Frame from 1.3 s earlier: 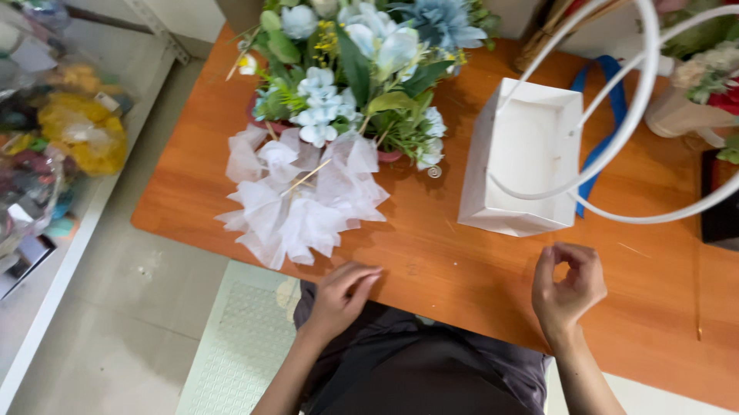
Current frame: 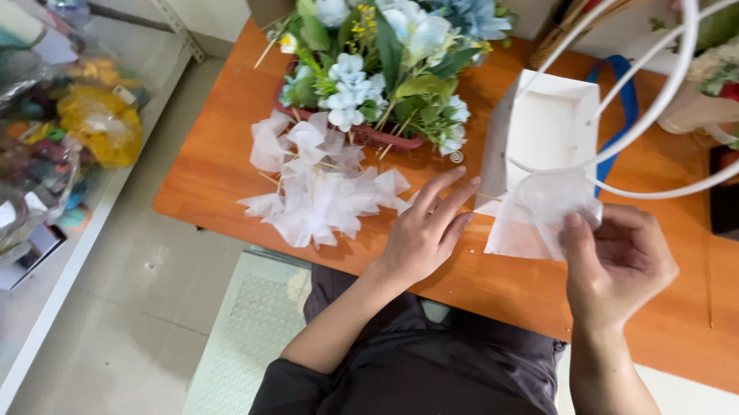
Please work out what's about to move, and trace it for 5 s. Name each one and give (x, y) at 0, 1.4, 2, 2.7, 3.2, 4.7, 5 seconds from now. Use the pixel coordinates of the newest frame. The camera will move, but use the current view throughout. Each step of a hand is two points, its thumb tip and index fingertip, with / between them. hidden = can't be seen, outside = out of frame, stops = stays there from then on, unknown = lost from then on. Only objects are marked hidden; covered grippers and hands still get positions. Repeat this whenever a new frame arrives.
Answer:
white paper flower box with loop handles: (545, 136) (545, 136) (560, 133) (556, 137) (564, 143) stops
white tulle puff on a stick: (545, 213) (578, 214) (562, 216) (551, 216) (577, 223) (602, 226) (603, 228)
left hand: (469, 212)/(475, 184) (511, 211)/(507, 175) (512, 214)/(519, 174) (504, 184)/(508, 173) (526, 194)/(522, 187) (540, 187)/(530, 196) (518, 188)/(518, 191)
right hand: (578, 212)/(593, 220) (562, 229)/(570, 226) (560, 211)/(556, 232) (547, 213)/(554, 220) (571, 221)/(585, 243) (565, 214)/(646, 201) (635, 260)/(675, 207)

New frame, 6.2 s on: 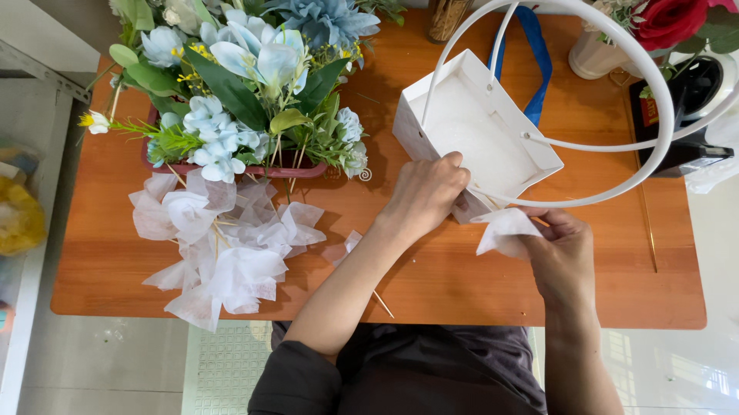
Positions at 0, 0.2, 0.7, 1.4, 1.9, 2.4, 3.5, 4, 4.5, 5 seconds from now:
white tulle puff on a stick: (508, 229) (516, 224) (503, 222) (503, 217) (508, 213) (497, 210) (503, 215) (507, 212) (519, 213) (519, 213)
left hand: (461, 190)/(450, 200) (460, 192)/(451, 202) (469, 188)/(452, 199) (455, 210)/(476, 163) (514, 228)/(473, 203) (484, 213)/(460, 184) (523, 151)/(470, 145) (523, 157)/(473, 150) (460, 208)/(454, 140) (319, 307)/(322, 276)
right hand: (513, 226)/(513, 211) (517, 221)/(521, 211) (511, 216)/(520, 218) (514, 210)/(539, 185) (515, 205)/(518, 183) (519, 195)/(513, 194) (508, 203)/(511, 210) (505, 204)/(509, 199) (585, 219)/(588, 205) (379, 263)/(376, 252)

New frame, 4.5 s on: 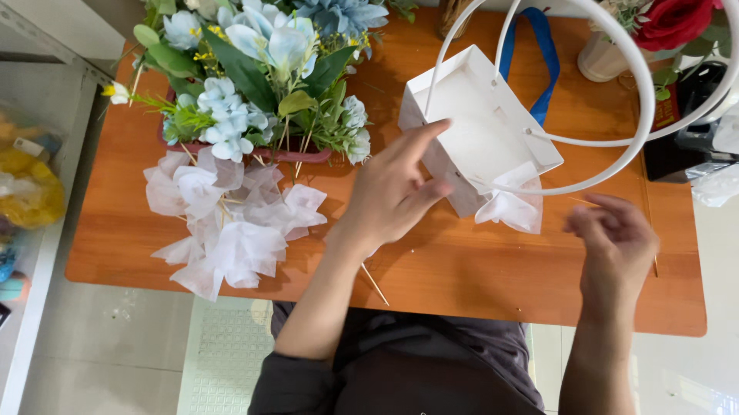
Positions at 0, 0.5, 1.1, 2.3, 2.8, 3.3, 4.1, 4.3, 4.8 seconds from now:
white tulle puff on a stick: (350, 238) (347, 247) (431, 289) (485, 322) (684, 252) (606, 180) (600, 176) (568, 196) (590, 186)
left hand: (448, 184)/(451, 125) (315, 283)/(320, 255) (422, 276)/(423, 267) (478, 305)/(477, 269) (474, 202)/(480, 200) (474, 142)/(494, 132) (465, 137)/(482, 142) (460, 115)/(498, 113) (445, 149)/(466, 129)
right hand: (581, 212)/(584, 199) (377, 248)/(374, 238) (436, 297)/(445, 296) (476, 302)/(481, 299) (671, 244)/(668, 225) (584, 168)/(585, 166) (563, 167)/(573, 175) (532, 188)/(537, 191) (558, 181)/(564, 180)

